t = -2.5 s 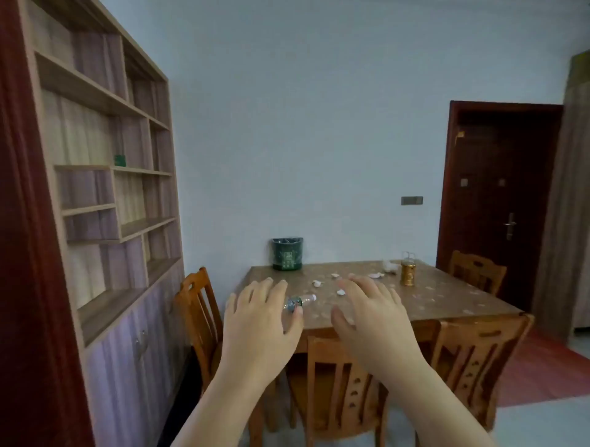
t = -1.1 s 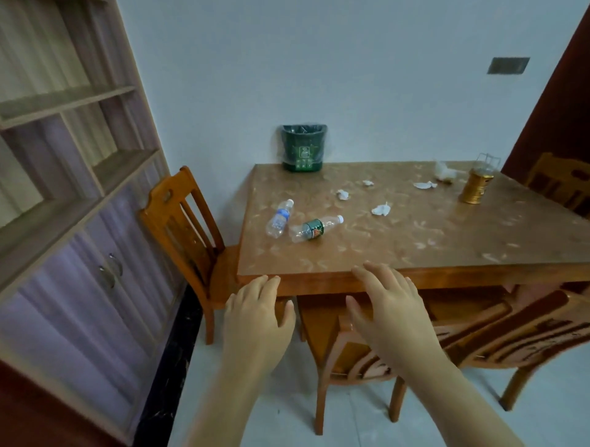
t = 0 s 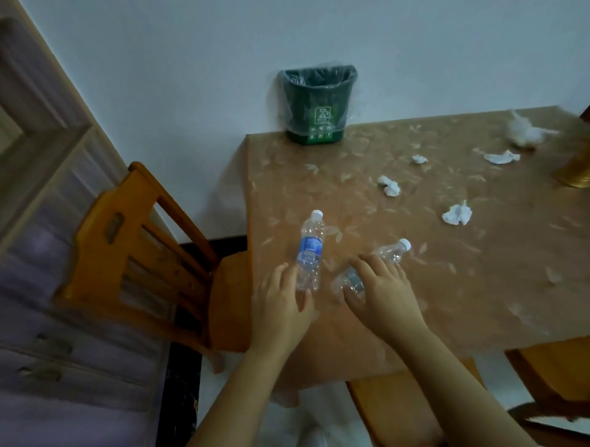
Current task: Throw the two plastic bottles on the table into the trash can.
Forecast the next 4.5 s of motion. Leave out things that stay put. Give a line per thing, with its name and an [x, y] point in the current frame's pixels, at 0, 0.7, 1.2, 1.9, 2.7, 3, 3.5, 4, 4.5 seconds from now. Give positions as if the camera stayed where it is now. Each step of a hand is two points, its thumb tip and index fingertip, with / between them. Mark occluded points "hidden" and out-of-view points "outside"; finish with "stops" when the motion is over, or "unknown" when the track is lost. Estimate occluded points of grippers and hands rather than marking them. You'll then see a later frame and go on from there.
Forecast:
clear plastic bottle with blue label: [311, 251] [311, 251] [308, 250] [290, 235] [216, 172] [217, 149] [236, 100] [266, 53] [282, 34]
clear plastic bottle with green label: [372, 267] [372, 267] [367, 267] [362, 254] [257, 182] [248, 157] [271, 122] [305, 62] [326, 23]
left hand: [307, 290]/[295, 265] [319, 288]/[304, 267] [318, 282]/[299, 262] [291, 251]/[274, 231] [201, 184]/[191, 163] [199, 159]/[190, 138] [221, 105]/[211, 83] [256, 55]/[243, 38] [273, 33]/[264, 11]
right hand: [347, 291]/[351, 263] [341, 291]/[345, 275] [347, 309]/[338, 273] [331, 257]/[339, 237] [233, 187]/[254, 157] [223, 159]/[244, 130] [254, 106]/[275, 87] [293, 45]/[316, 32] [314, 4]/outside

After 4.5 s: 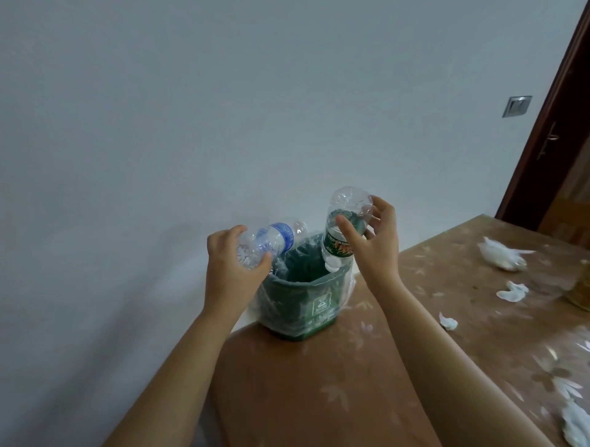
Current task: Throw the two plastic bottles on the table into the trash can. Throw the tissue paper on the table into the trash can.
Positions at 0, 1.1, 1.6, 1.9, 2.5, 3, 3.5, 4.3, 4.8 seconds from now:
clear plastic bottle with blue label: [270, 242] [284, 257] [294, 266] [288, 269] stops
clear plastic bottle with green label: [345, 228] [332, 255] [328, 260] stops
left hand: [268, 256]/[246, 226] [280, 261]/[265, 235] [295, 263]/[281, 240] [306, 265]/[288, 240] [313, 342]/[303, 322] outside unknown
right hand: [337, 217]/[367, 198] [327, 249]/[348, 238] [343, 282]/[354, 263] [346, 288]/[356, 265] [350, 336]/[355, 309] outside outside unknown

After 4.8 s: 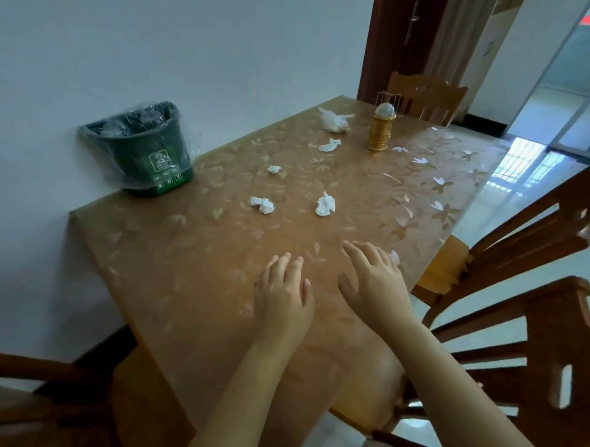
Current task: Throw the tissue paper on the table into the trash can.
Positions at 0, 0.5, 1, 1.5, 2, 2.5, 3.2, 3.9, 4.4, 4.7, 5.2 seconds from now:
crumpled white tissue, twisted: [263, 205] [263, 205] [263, 205] [263, 205] [267, 214] [281, 232] [249, 269] [204, 405] outside outside outside
crumpled white tissue wad: [324, 205] [324, 205] [324, 205] [324, 205] [323, 206] [314, 216] [286, 246] [241, 354] [73, 430] outside [20, 285]
left hand: [304, 280]/[299, 264] [291, 234]/[286, 228] [282, 217]/[277, 207] [279, 211]/[272, 200] [274, 219]/[276, 217] [282, 232]/[283, 229] [251, 271]/[253, 267] [202, 413]/[203, 410] outside outside outside
right hand: [343, 276]/[347, 246] [328, 237]/[330, 214] [320, 212]/[322, 200] [318, 216]/[321, 203] [321, 220]/[319, 215] [311, 221]/[313, 222] [292, 257]/[292, 256] [258, 366]/[256, 362] outside outside [12, 296]/[8, 293]

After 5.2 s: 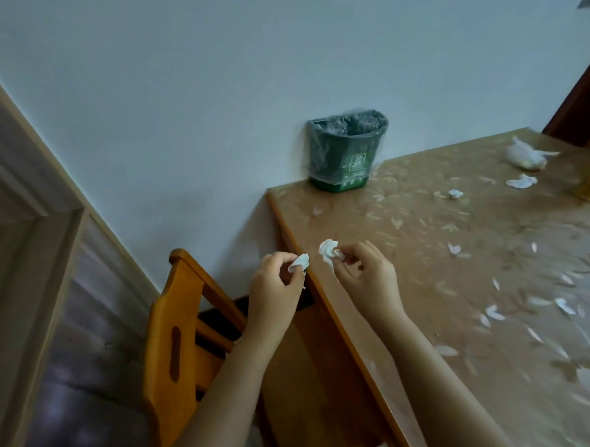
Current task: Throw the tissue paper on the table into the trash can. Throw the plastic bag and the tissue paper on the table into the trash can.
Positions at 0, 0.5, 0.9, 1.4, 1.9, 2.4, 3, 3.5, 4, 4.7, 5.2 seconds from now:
crumpled white tissue, twisted: [300, 264] [325, 166] [343, 135] [337, 105] [344, 106] [354, 124] [358, 129] [358, 129] [358, 129] hidden hidden
crumpled white tissue wad: [329, 251] [348, 162] [366, 133] [356, 107] [356, 134] [356, 134] hidden hidden hidden hidden hidden
left hand: [298, 263]/[300, 258] [323, 164]/[325, 161] [340, 133]/[341, 129] [335, 102]/[335, 99] [342, 99]/[343, 94] [351, 114]/[347, 109] [351, 148]/[347, 149] [363, 210]/[360, 206] [456, 378]/[445, 347] unknown
right hand: [336, 259]/[336, 257] [352, 162]/[352, 161] [369, 130]/[369, 129] [360, 98]/[361, 99] [366, 115]/[367, 109] [381, 123]/[382, 117] [371, 144]/[376, 137] [392, 215]/[397, 199] [500, 394]/[518, 367] unknown

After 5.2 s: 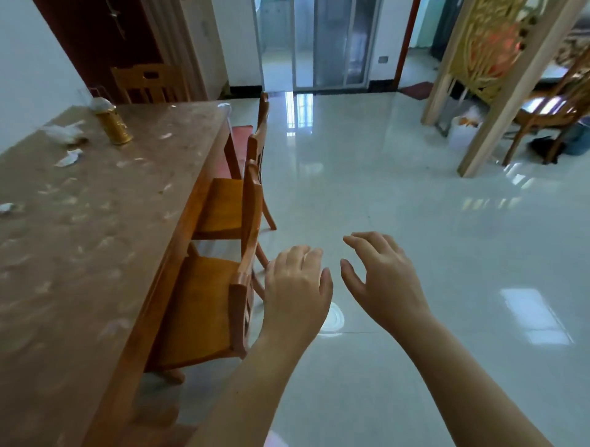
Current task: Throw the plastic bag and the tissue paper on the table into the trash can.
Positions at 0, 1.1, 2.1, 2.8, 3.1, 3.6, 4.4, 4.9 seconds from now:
left hand: [328, 270]/[317, 254] [317, 99]/[313, 93] [252, 42]/[248, 41] [205, 37]/[197, 41] [188, 48]/[180, 48] [153, 59]/[146, 64] [80, 66]/[73, 72] [50, 106]/[42, 108]
right hand: [347, 256]/[349, 240] [330, 91]/[330, 91] [260, 37]/[258, 37] [205, 36]/[198, 35] [185, 45]/[178, 42] [149, 59]/[141, 56] [84, 89]/[76, 87] [68, 108]/[59, 110]

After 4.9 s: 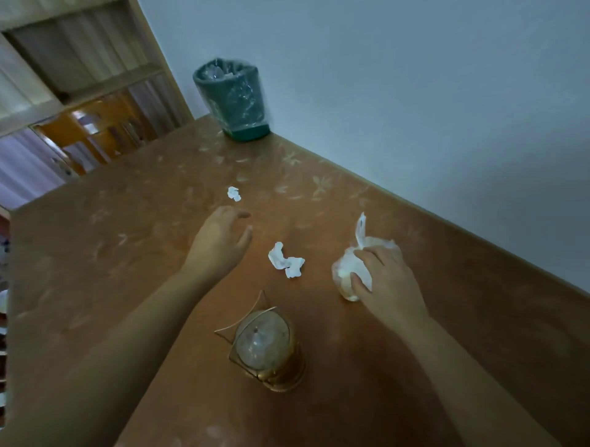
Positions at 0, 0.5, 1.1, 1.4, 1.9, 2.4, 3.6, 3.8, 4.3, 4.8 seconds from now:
crumpled white tissue, elongated: [286, 261] [286, 261] [287, 268] [269, 272] [222, 273] [178, 430] hidden hidden hidden outside
knotted translucent white plastic bag: [363, 265] [363, 265] [362, 267] [364, 271] [383, 292] [379, 436] hidden hidden hidden outside
left hand: [248, 228]/[248, 216] [288, 264]/[291, 255] [289, 275]/[292, 264] [273, 276]/[271, 267] [230, 275]/[221, 263] [189, 445]/outside unknown
right hand: [354, 275]/[358, 256] [337, 270]/[349, 256] [354, 275]/[353, 269] [360, 275]/[356, 275] [388, 290]/[385, 289] [390, 429]/[386, 440] unknown

